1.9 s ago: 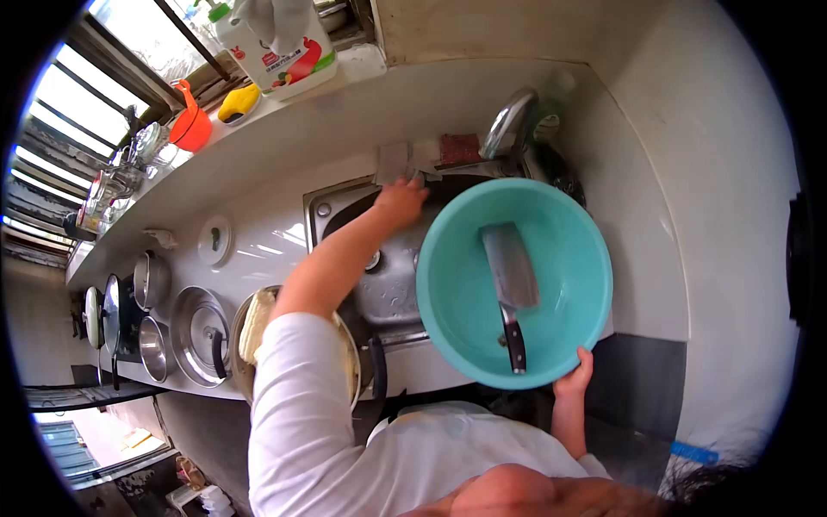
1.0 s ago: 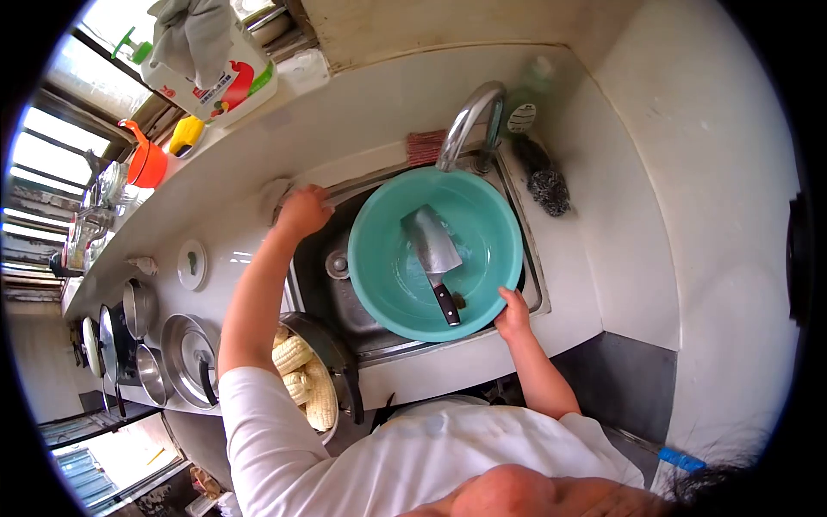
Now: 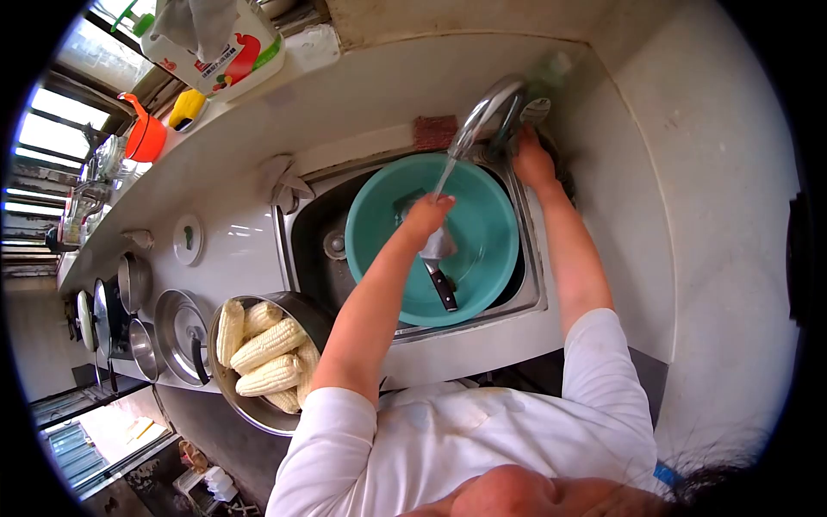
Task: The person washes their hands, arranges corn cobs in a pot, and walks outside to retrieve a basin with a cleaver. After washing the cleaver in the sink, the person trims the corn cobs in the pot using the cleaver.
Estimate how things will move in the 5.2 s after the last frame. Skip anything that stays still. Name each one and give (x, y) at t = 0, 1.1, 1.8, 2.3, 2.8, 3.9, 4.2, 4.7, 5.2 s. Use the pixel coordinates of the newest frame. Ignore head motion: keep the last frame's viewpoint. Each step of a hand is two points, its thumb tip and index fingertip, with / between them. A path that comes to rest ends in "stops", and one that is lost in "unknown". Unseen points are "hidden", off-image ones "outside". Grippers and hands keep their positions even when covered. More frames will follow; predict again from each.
cleaver with dark handle: (437, 251) (437, 251) (437, 251) (422, 260) (380, 294) (352, 341) (335, 376) (363, 316) (332, 310)
left hand: (453, 200)/(449, 204) (417, 191)/(432, 188) (422, 195)/(434, 200) (422, 251)/(419, 242) (371, 256)/(371, 240) (436, 255)/(451, 227) (395, 282)/(390, 255) (411, 263)/(413, 264) (416, 267)/(421, 270)
right hand: (519, 153)/(517, 129) (423, 177)/(408, 177) (417, 197)/(423, 213) (427, 286)/(432, 252) (456, 256)/(442, 257) (445, 289)/(436, 272) (423, 295)/(422, 268) (528, 165)/(512, 162) (524, 91)/(511, 94)

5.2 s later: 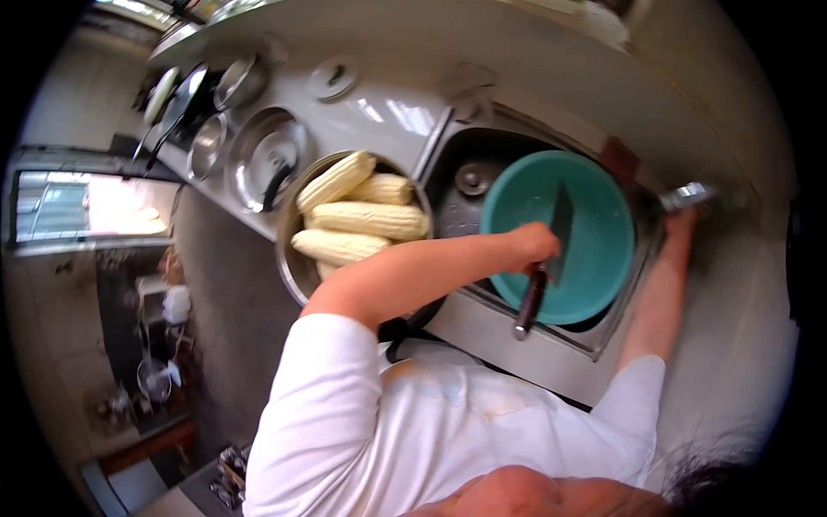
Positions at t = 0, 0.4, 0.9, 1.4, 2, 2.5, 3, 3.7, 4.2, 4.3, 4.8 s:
cleaver with dark handle: (554, 246) (555, 242) (540, 302) (505, 346) (523, 352) (525, 335) (529, 345) (244, 304) (211, 335) stops
large husked corn cob: (342, 247) (342, 247) (339, 251) (348, 249) (351, 186) (338, 194) stops
husked corn cob: (329, 270) (329, 270) (329, 270) (329, 270) (329, 270) (329, 270) (332, 270) (330, 263) (306, 282) stops
left hand: (556, 254)/(554, 260) (568, 272)/(564, 260) (303, 264)/(306, 240) (322, 257)/(328, 237) (327, 198)/(336, 169) (307, 259)/(318, 246) (315, 249)/(328, 244) (304, 298)/(340, 261) (282, 310)/(316, 278) (282, 309)/(315, 279) (285, 303)/(317, 271)
right hand: (697, 192)/(687, 185) (542, 310)/(578, 267) (522, 344)/(530, 339) (488, 373)/(497, 366) (498, 378)/(506, 373) (502, 367)/(509, 361) (500, 377)/(509, 369) (345, 358)/(324, 336) (317, 363)/(286, 342) (316, 365)/(283, 341) (320, 360)/(288, 336)

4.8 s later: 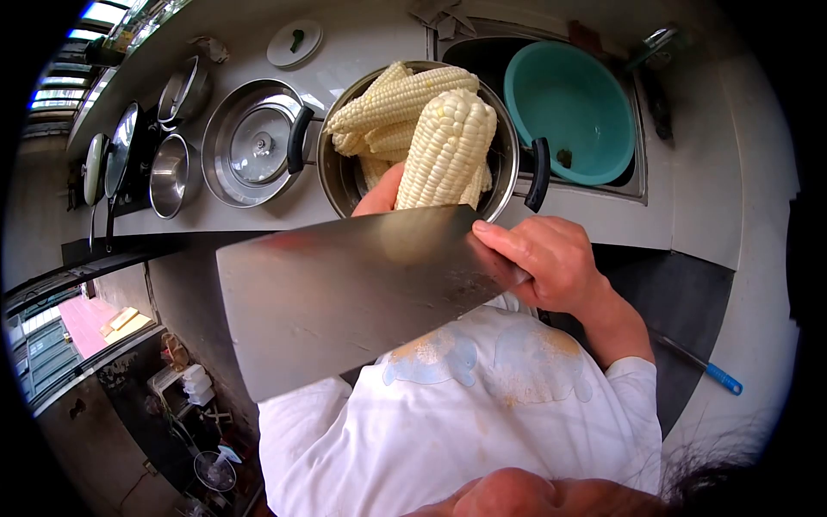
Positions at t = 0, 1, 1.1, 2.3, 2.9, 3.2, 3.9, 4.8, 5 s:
cleaver with dark handle: (368, 287) (381, 256) (379, 240) (400, 173) (373, 178) (376, 175) (378, 179) (371, 168) (377, 172)
husked corn cob: (441, 171) (436, 172) (437, 168) (419, 186) (404, 176) (404, 177) (405, 198) (397, 169) (397, 174)
left hand: (443, 200)/(443, 162) (444, 212)/(434, 166) (436, 208)/(428, 162) (435, 203)/(437, 194) (412, 211)/(409, 178) (417, 207)/(418, 186) (425, 215)/(426, 205) (408, 210)/(407, 190) (412, 211)/(416, 190)
right hand: (503, 262)/(483, 227) (476, 234)/(462, 205) (474, 232)/(461, 202) (464, 206)/(456, 189) (452, 214)/(440, 194) (452, 208)/(441, 191) (457, 215)/(446, 197) (452, 205)/(443, 186) (451, 207)/(440, 186)

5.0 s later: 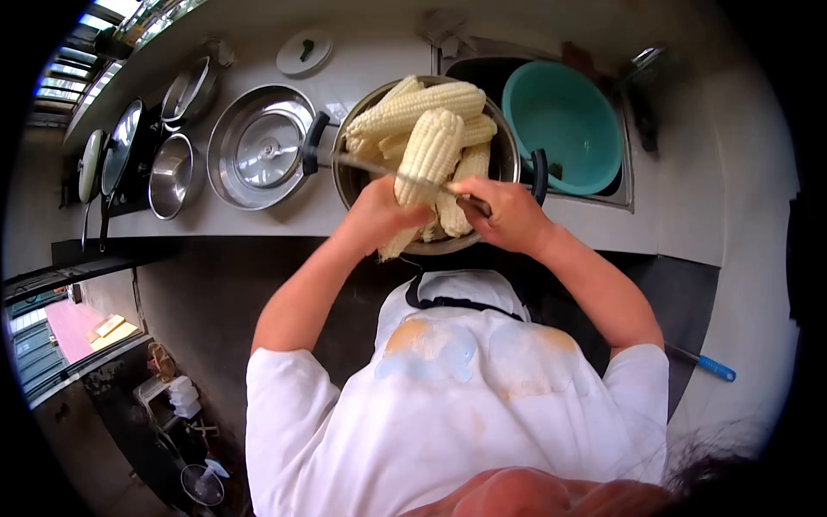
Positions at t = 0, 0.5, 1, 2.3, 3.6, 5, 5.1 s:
cleaver with dark handle: (398, 174) (400, 171) (490, 102) (535, 108) (550, 103) (583, 99) (582, 98)
husked corn cob: (421, 174) (434, 175) (375, 194) hidden (405, 172) stops
short corn cob half: hidden hidden (434, 189) (434, 189) (426, 218) stops
left hand: (429, 211)/(431, 193) (452, 205)/(444, 184) (376, 209)/(373, 166) (391, 189)/(371, 169) (426, 225)/(423, 190) (419, 130)/(412, 83) (418, 135)/(405, 91)
right hand: (465, 209)/(456, 189) (473, 202)/(464, 186) (522, 198)/(522, 188) (552, 177)/(552, 172) (554, 180)/(556, 178) (578, 173)/(578, 172) (578, 177)/(578, 175)

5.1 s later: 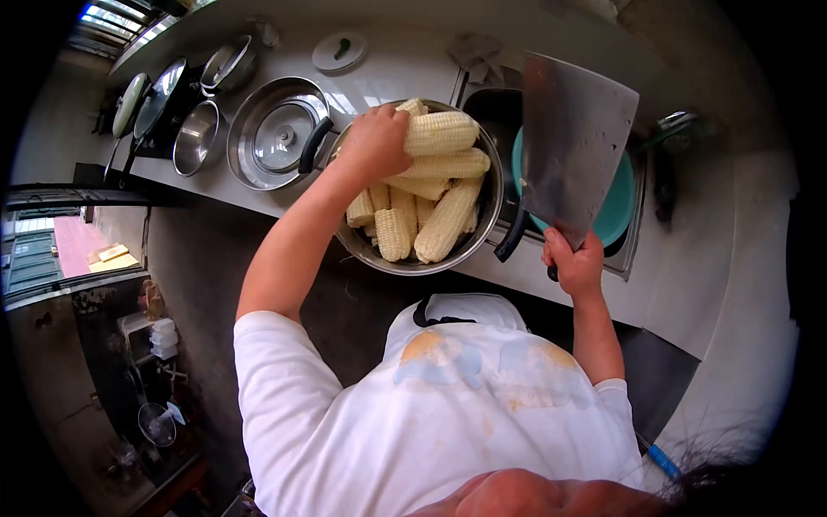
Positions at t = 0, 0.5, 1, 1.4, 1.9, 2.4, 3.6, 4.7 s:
cleaver with dark handle: (575, 153) (385, 224) (360, 245) (359, 246) (366, 261) (357, 260) (360, 228) (367, 210)
large husked corn cob: (420, 134) (405, 181) (411, 192) (411, 192) (410, 195) (407, 194) (401, 198) (401, 200)
left hand: (404, 159)/(402, 113) (382, 199)/(398, 177) (387, 200)/(411, 185) (391, 205)/(409, 185) (397, 219)/(407, 190) (400, 221)/(413, 193) (402, 230)/(403, 207) (411, 223)/(410, 210)
right hand: (549, 233)/(551, 232) (480, 250)/(463, 222) (461, 260)/(447, 237) (463, 260)/(444, 236) (457, 256)/(444, 236) (453, 253)/(439, 231) (442, 241)/(434, 225) (443, 236)/(433, 220)

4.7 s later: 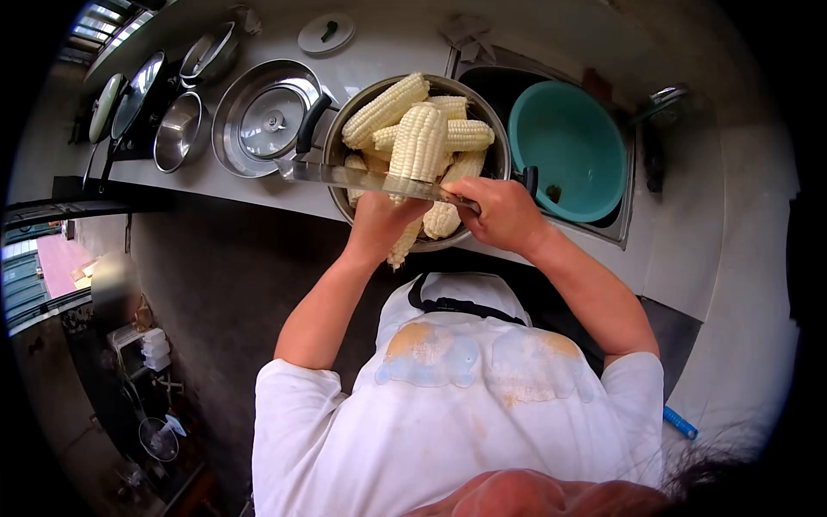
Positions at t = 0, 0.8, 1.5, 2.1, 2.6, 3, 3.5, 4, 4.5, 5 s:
cleaver with dark handle: (381, 184) (375, 253) (381, 211) (380, 187) (378, 177) (472, 110) (510, 115) (516, 121) (526, 131) (536, 120)
large husked corn cob: (411, 174) (404, 200) (413, 175) (414, 177) (415, 189) (348, 186) (420, 170) (430, 181) (419, 173) (419, 173)
thick corn cob half: hidden hidden hidden hidden hidden (356, 160) (356, 160) (356, 160) (359, 158) (397, 196)
left hand: (428, 195)/(425, 182) (404, 239)/(422, 225) (421, 227)/(419, 198) (426, 221)/(425, 208) (441, 218)/(439, 202) (374, 212)/(357, 177) (433, 196)/(443, 172) (421, 181)/(430, 158) (376, 170)/(387, 142) (386, 218)/(390, 171)
right hand: (462, 207)/(452, 190) (460, 243)/(444, 227) (465, 226)/(456, 207) (464, 211)/(458, 197) (459, 201)/(452, 188) (496, 190)/(495, 176) (511, 189)/(513, 189) (518, 194)/(520, 192) (525, 200)/(528, 200) (528, 193)/(531, 192)

